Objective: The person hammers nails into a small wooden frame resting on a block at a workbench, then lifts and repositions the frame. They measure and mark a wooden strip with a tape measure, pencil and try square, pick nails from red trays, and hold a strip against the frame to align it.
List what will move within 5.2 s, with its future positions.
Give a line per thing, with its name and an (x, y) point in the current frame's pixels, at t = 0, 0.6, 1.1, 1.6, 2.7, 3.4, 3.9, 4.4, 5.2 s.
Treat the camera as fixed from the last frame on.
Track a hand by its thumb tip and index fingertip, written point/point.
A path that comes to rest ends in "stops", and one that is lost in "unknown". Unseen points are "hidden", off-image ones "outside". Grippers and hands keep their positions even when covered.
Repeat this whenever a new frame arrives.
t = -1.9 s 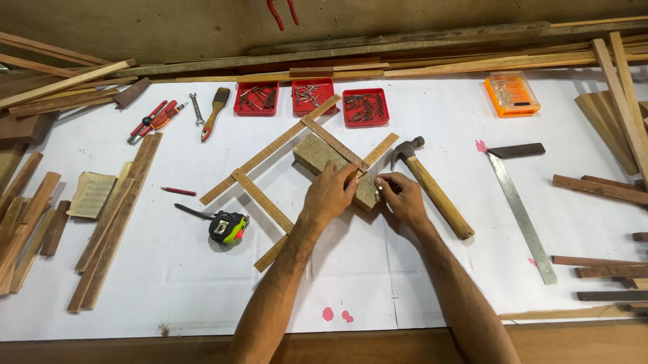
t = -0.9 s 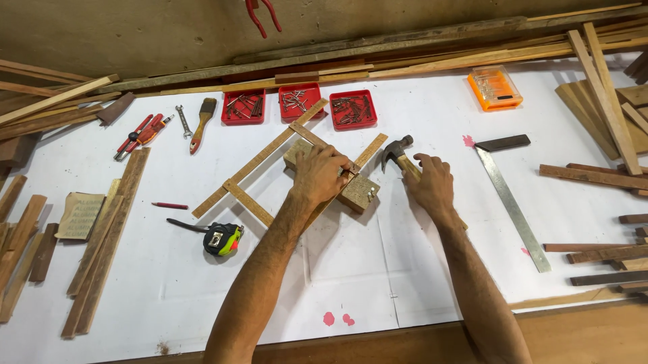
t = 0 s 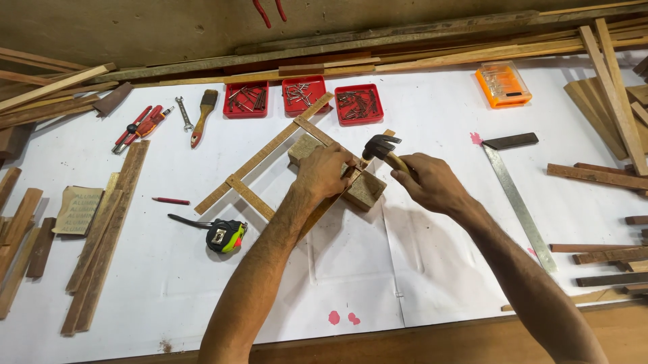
claw hammer with wooden handle: (411, 173) (400, 176) (399, 175) (399, 175) (399, 173) (403, 177) (407, 196) (399, 207) (394, 208)
left hand: (351, 186)/(350, 165) (351, 185)/(348, 162) (349, 186)/(347, 163) (348, 181)/(347, 162) (346, 183)/(346, 162) (347, 185)/(347, 158) (347, 186)/(347, 163) (351, 189)/(340, 179) (340, 187)/(328, 187)
right hand: (393, 174)/(396, 171) (385, 174)/(389, 170) (386, 174)/(390, 173) (386, 176)/(390, 170) (387, 171)/(392, 171) (388, 173)/(393, 170) (380, 178)/(393, 177) (380, 187)/(383, 184) (379, 188)/(386, 186)

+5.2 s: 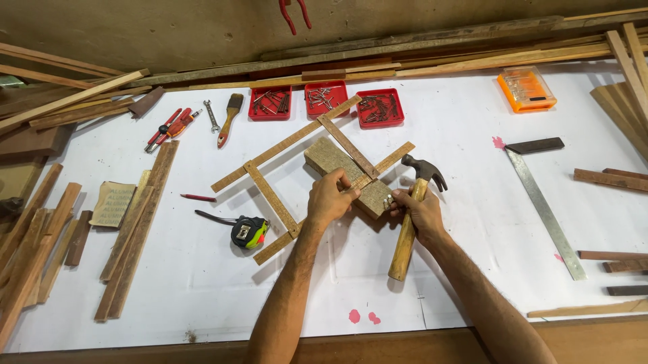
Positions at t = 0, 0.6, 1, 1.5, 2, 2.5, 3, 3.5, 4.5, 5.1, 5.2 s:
small ladder-shaped wooden frame: (311, 175) (305, 175) (302, 172) (299, 174) stops
claw hammer with wooden handle: (413, 212) (410, 212) (407, 216) (418, 193) (420, 193) (417, 192) (416, 193) (416, 193) (407, 194) (405, 195) (415, 193)
left hand: (360, 190)/(348, 190) (357, 194)/(364, 177) (352, 194)/(356, 184) (346, 198)/(355, 186) (345, 196)/(354, 187) (345, 199)/(355, 187) stops
right hand: (398, 192)/(404, 191) (393, 191)/(399, 190) (386, 196)/(395, 196) (393, 188)/(394, 184) (387, 182)/(392, 175) (383, 181)/(389, 174) (383, 180)/(388, 172) (383, 181)/(388, 177) (377, 185)/(382, 185) (380, 189)/(384, 188) (389, 189)/(393, 183)

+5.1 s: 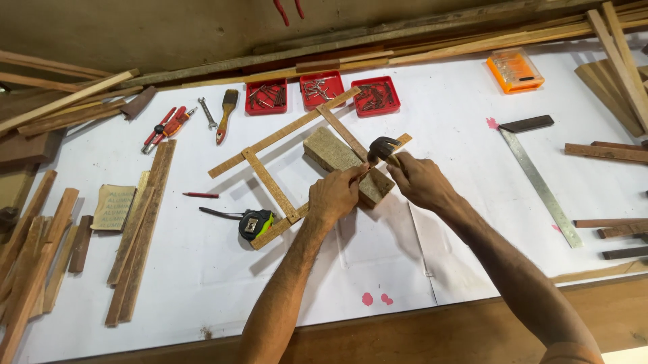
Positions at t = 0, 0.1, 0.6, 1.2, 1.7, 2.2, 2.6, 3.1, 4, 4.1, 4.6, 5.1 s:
small ladder-shaped wooden frame: (309, 161) (310, 162) (317, 137) (300, 136) (238, 132) (190, 92) (176, 86) (159, 93) (207, 90) (191, 95) (191, 96) (198, 102)
claw hammer with wooden handle: (408, 176) (418, 173) (456, 170) (450, 173) (459, 171) stops
left hand: (356, 181)/(365, 167) (358, 182)/(364, 168) (364, 143)/(368, 115) (337, 139)/(344, 111) (294, 170)/(304, 149) (196, 167)/(187, 150) (214, 168)/(223, 165) (162, 169)/(177, 163) (164, 168)/(191, 156) (154, 167)/(181, 153) (154, 166)/(181, 154) (159, 167)/(184, 156)
right hand: (391, 167)/(394, 166) (400, 166)/(402, 161) (445, 159)/(456, 148) (436, 163)/(445, 151) (346, 148)/(356, 147) (256, 165)/(259, 156) (222, 170)/(219, 162) (238, 124)/(244, 98) (264, 124)/(257, 129) (260, 128)/(253, 136) (263, 124)/(253, 134) (270, 127)/(268, 142)

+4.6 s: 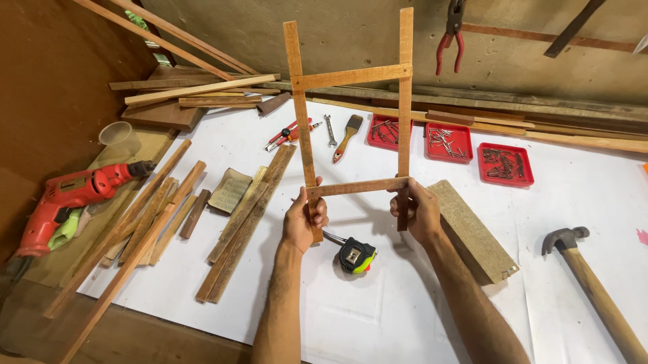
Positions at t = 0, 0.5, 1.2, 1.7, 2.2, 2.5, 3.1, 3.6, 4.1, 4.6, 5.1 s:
small ladder-shaped wooden frame: (355, 131) (356, 138) (354, 138) (373, 158) (420, 183) (438, 193) (439, 197) (443, 193) (459, 204) (503, 235) (495, 230)
left hand: (301, 186)/(322, 180) (302, 188)/(323, 182) (304, 187)/(323, 182) (316, 193)/(335, 192) (349, 222)/(370, 217) (361, 238)/(382, 232) (364, 240)/(385, 235) (379, 248)/(391, 235) (404, 251)/(402, 246) (421, 227)/(421, 207) (420, 212)/(422, 194)
right hand: (413, 178)/(396, 183) (412, 180)/(403, 193) (412, 181)/(400, 190) (431, 200)/(416, 204) (477, 250)/(459, 240) (497, 258)/(478, 244) (497, 269)/(476, 258) (498, 262)/(477, 254) (517, 268)/(497, 262) (515, 307)/(500, 308) (525, 283)/(532, 268)

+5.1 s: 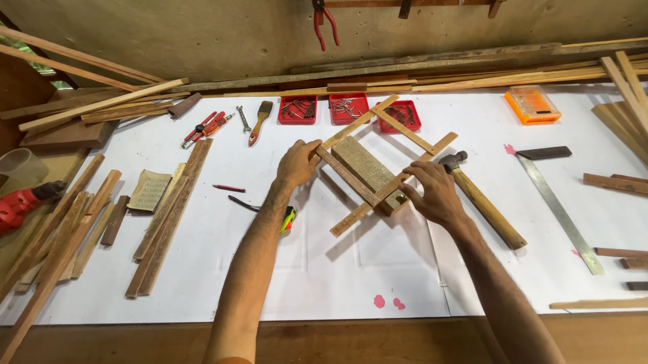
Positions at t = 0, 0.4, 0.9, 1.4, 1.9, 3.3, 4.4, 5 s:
small ladder-shaped wooden frame: (377, 154) (390, 158) (392, 155) (394, 156) (357, 154) (349, 150) (413, 105) (439, 123)
thick rectangular wooden block: (367, 173) (367, 173) (367, 173) (373, 176) (327, 164) (318, 156) stops
left hand: (320, 157)/(320, 142) (329, 156)/(331, 142) (390, 214)/(386, 184) (410, 230)/(401, 181) (334, 207)/(346, 174) (321, 204)/(322, 155) (381, 170)/(390, 155) (373, 173)/(364, 146)
right hand: (402, 186)/(408, 174) (398, 187)/(404, 182) (402, 187)/(406, 184) (409, 181)/(411, 182) (373, 187)/(376, 183) (389, 185)/(385, 171) (430, 153)/(440, 147) (470, 156)/(462, 152)

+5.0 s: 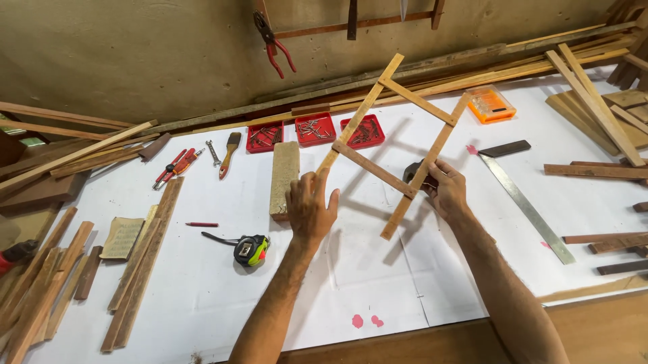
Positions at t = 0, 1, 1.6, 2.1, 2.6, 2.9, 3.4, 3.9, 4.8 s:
small ladder-shaped wooden frame: (397, 136) (364, 190) (361, 195) (362, 192) (363, 188) (400, 179) (432, 167) (423, 148) (223, 181)
left hand: (338, 193)/(324, 168) (326, 245)/(314, 228) (325, 245)/(314, 231) (310, 236)/(298, 225) (327, 242)/(314, 230) (378, 233)/(362, 224) (419, 209)/(400, 205) (393, 186)/(382, 183) (158, 242)/(144, 238)
right hand: (432, 164)/(425, 161) (407, 196)/(403, 196) (400, 198)/(403, 196) (391, 198)/(394, 192) (375, 230)/(378, 226) (424, 213)/(426, 213) (460, 199)/(455, 192) (446, 193)/(443, 183) (259, 194)/(259, 202)

